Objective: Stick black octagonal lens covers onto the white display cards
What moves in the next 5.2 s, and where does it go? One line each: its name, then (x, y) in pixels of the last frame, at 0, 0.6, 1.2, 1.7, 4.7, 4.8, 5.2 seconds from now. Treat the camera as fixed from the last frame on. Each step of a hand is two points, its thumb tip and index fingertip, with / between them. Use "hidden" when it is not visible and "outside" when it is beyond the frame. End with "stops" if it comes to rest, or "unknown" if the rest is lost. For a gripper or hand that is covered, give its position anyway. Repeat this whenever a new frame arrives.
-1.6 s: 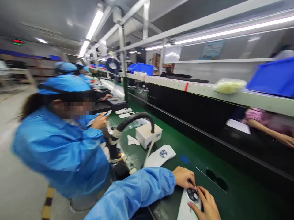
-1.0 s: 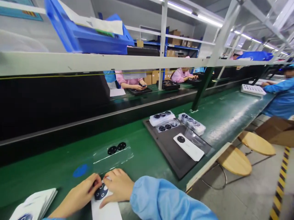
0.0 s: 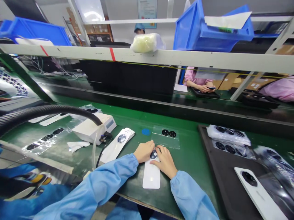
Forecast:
white display card: (152, 170) (152, 170) (152, 170) (152, 170) outside (102, 212) (157, 170)
left hand: (152, 151)/(153, 150) (155, 149)/(153, 148) (153, 150)/(153, 149) (149, 155)/(151, 158) (74, 208)/(80, 200) (98, 199)/(103, 191) (156, 161)/(155, 151)

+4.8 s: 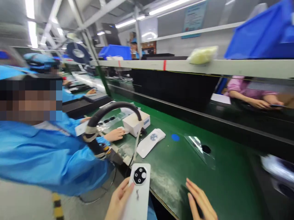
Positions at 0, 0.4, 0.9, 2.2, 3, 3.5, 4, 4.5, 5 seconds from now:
white display card: (138, 194) (186, 183) (187, 184) (187, 184) (187, 184) (187, 184) (187, 183) (185, 186) (185, 185)
black octagonal lens cover: (196, 142) (196, 142) (197, 144) (195, 143) (200, 148) (185, 164) (172, 159) (165, 155) (165, 155)
left hand: (138, 181)/(138, 177) (186, 172)/(184, 161) (191, 153)/(193, 149) (197, 149)/(197, 139) (192, 141)/(197, 142) (186, 170)/(189, 160) (173, 161)/(173, 156) (164, 151)/(163, 151) (165, 155)/(164, 150)

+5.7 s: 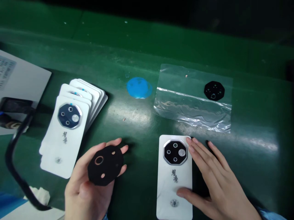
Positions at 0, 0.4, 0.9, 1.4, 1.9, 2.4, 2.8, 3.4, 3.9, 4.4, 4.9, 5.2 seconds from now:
black octagonal lens cover: (106, 165) (136, 158) (180, 162) (178, 158) (177, 157) (177, 156) stops
left hand: (90, 175)/(103, 146) (140, 174)/(129, 143) (178, 175)/(186, 147) (176, 168)/(183, 141) (174, 166)/(182, 138) (175, 164)/(182, 137) (174, 164)/(184, 137) (175, 164)/(181, 137) (174, 163)/(186, 139) (173, 161)/(185, 138) (175, 163)/(187, 136) (173, 165)/(187, 139)
right hand: (180, 186)/(187, 149) (179, 187)/(187, 148) (178, 191)/(189, 149) (177, 193)/(189, 149) unknown

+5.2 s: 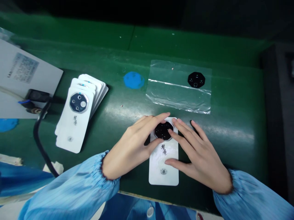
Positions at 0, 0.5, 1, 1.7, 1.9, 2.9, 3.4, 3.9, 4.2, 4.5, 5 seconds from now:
left hand: (161, 138)/(169, 114) (159, 136)/(169, 112) (159, 137)/(170, 114) (159, 137)/(169, 114) (159, 137)/(169, 114) (159, 137)/(168, 111) (158, 137)/(168, 106) (158, 137)/(166, 107) (155, 140)/(156, 116) (148, 153)/(153, 138) (151, 152)/(153, 128)
right hand: (166, 161)/(169, 130) (166, 161)/(168, 131) (165, 160)/(170, 129) (165, 158)/(174, 123) (165, 160)/(174, 123) (165, 160)/(173, 123) (166, 159)/(172, 125) (165, 154)/(162, 134) (164, 146)/(159, 135) (163, 141)/(157, 134) (163, 141)/(154, 129)

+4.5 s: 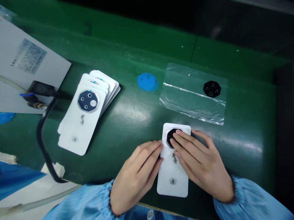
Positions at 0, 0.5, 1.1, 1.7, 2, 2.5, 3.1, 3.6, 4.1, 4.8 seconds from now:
white display card: (175, 160) (174, 160) (187, 193) outside outside outside outside outside outside outside
black octagonal lens cover: (175, 138) (175, 136) (194, 161) (234, 200) (237, 204) (251, 186) (244, 178) (241, 177) (242, 177) (243, 180)
left hand: (158, 161)/(166, 147) (161, 160)/(167, 136) (184, 163)/(186, 132) (210, 184)/(223, 189) (212, 197)/(236, 210) (229, 169)/(226, 180) (231, 169)/(225, 181) (220, 166)/(217, 179) (215, 164)/(208, 183) (217, 166)/(212, 182)
right hand: (177, 151)/(170, 142) (175, 149)/(166, 136) (196, 152)/(197, 136) (239, 181)/(233, 169) (240, 191)/(235, 185) (255, 195)/(244, 165) (263, 184)/(243, 169) (230, 190)/(236, 167) (252, 181)/(229, 163) (268, 188)/(226, 164)

